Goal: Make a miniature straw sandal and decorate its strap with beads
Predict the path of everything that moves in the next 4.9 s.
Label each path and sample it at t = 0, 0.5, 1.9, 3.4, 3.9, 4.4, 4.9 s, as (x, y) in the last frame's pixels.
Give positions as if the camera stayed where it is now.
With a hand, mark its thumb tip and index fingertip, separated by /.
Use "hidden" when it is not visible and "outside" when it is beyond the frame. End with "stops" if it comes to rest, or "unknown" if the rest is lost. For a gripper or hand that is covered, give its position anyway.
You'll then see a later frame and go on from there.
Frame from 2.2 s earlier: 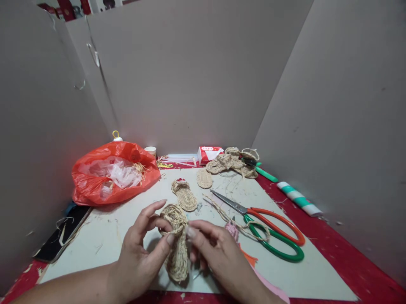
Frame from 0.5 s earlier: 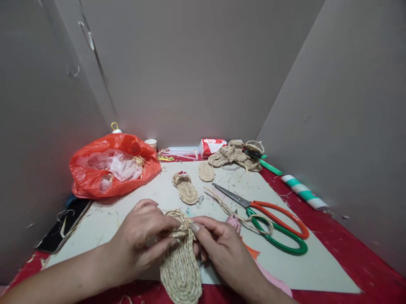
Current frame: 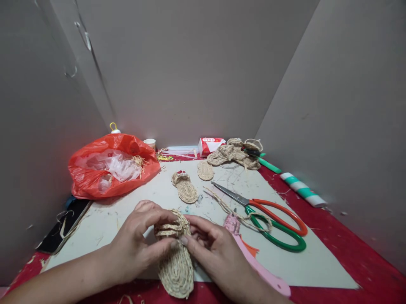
large woven straw sandal: (175, 255) (181, 244) (180, 259) (177, 252) (182, 257) (183, 244) (182, 243)
left hand: (172, 236)/(176, 224) (166, 228)/(172, 231) (168, 235)/(175, 231) (168, 255)/(182, 222) (169, 234)/(180, 225) (167, 233)/(171, 202) (174, 223)/(174, 202)
right hand: (180, 236)/(173, 219) (189, 233)/(184, 212) (181, 239)/(174, 235) (179, 237)/(179, 233) (183, 232)/(181, 229) (187, 224)/(185, 216) (184, 226)/(184, 214)

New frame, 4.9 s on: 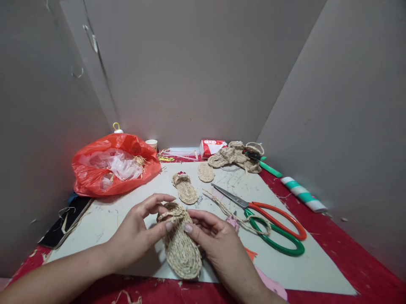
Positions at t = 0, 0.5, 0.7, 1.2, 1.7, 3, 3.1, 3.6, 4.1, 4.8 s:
large woven straw sandal: (180, 241) (155, 228) (150, 236) (168, 230) (163, 231) (163, 231) (163, 231) (163, 231) (164, 233) (171, 228)
short straw cord: (213, 198) (213, 198) (213, 198) (215, 202) hidden (177, 221) (176, 222) (170, 217) (172, 219) (180, 217)
left hand: (173, 222)/(174, 202) (162, 209)/(165, 195) (161, 217)/(170, 203) (166, 209)/(169, 201) (155, 200)/(159, 194) (154, 205)/(160, 202) (152, 204)/(157, 204) (151, 221)/(146, 224) (154, 227)/(159, 223) (165, 226)/(172, 217)
right hand: (183, 225)/(183, 214) (188, 220)/(189, 205) (211, 201)/(211, 192) (217, 202)/(219, 203) unknown

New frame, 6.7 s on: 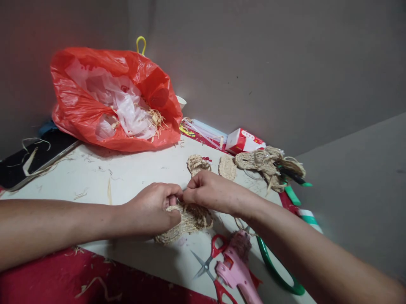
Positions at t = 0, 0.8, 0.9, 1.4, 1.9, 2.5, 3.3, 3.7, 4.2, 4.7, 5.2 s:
large woven straw sandal: (185, 222) (182, 199) (183, 197) (187, 191) (191, 196) (188, 194) (193, 196) (197, 199) (204, 201) (209, 205) (206, 207)
short straw cord: (176, 205) (193, 186) (196, 183) (195, 180) (195, 181) (191, 181) (197, 181) (200, 185) (202, 188) (206, 190) (204, 193)
left hand: (173, 214)/(180, 213) (177, 193)/(180, 189) (177, 188)/(178, 184) (183, 173)/(175, 171) (183, 179)/(178, 175) (186, 179)/(176, 175) (189, 181)/(175, 175) (191, 184)/(175, 178) (196, 193)/(180, 184) (198, 196)/(180, 187) (197, 195)/(178, 188)
right hand: (189, 199)/(202, 201) (205, 195)/(207, 207) (208, 200)/(206, 208) (211, 200)/(200, 197) (207, 200)/(195, 203) (204, 200)/(194, 203) (218, 202)/(211, 200) (221, 202)/(214, 202) (218, 200)/(215, 199) (224, 202)/(222, 195) (226, 211)/(239, 199)

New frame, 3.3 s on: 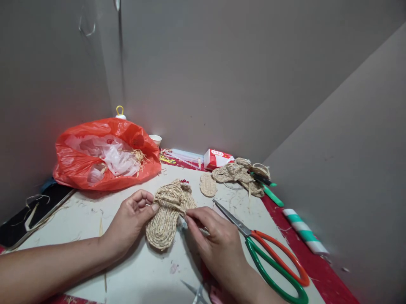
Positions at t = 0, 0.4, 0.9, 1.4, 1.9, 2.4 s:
large woven straw sandal: (165, 217) (167, 218) (173, 219) (175, 221) (173, 223) (174, 226)
short straw cord: (170, 204) (172, 207) (174, 209) (175, 210) (174, 212) (175, 214)
left hand: (162, 205)/(153, 203) (163, 208)/(154, 205) (167, 214)/(157, 210) (167, 216)/(157, 212) (166, 215)/(155, 213) (167, 219)/(155, 215)
right hand: (190, 219)/(184, 218) (191, 218)/(186, 220) (188, 217)/(187, 217) (188, 217)/(190, 212) (196, 226)/(198, 212) (199, 226)/(198, 217)

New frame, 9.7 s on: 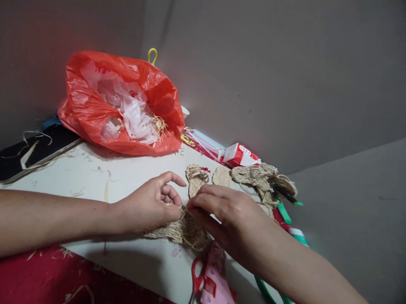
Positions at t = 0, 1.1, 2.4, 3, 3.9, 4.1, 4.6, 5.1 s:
large woven straw sandal: (178, 228) (178, 213) (179, 209) (187, 195) (184, 200) (189, 204) (194, 211) (195, 210)
short straw cord: (185, 209) (187, 194) (184, 204) (195, 194) (194, 186) (200, 187) (203, 192) (201, 190)
left hand: (178, 216)/(186, 190) (177, 201)/(179, 179) (176, 209)/(186, 180) (174, 190)/(181, 165) (189, 182)/(176, 163) (191, 187)/(180, 165) (191, 193)/(185, 170) (190, 195)/(184, 170)
right hand: (194, 208)/(190, 220) (199, 209)/(191, 199) (191, 210)/(183, 200) (221, 225)/(221, 213) (202, 212)/(200, 205) (213, 210)/(209, 205) (221, 215)/(215, 208) (223, 213)/(216, 203)

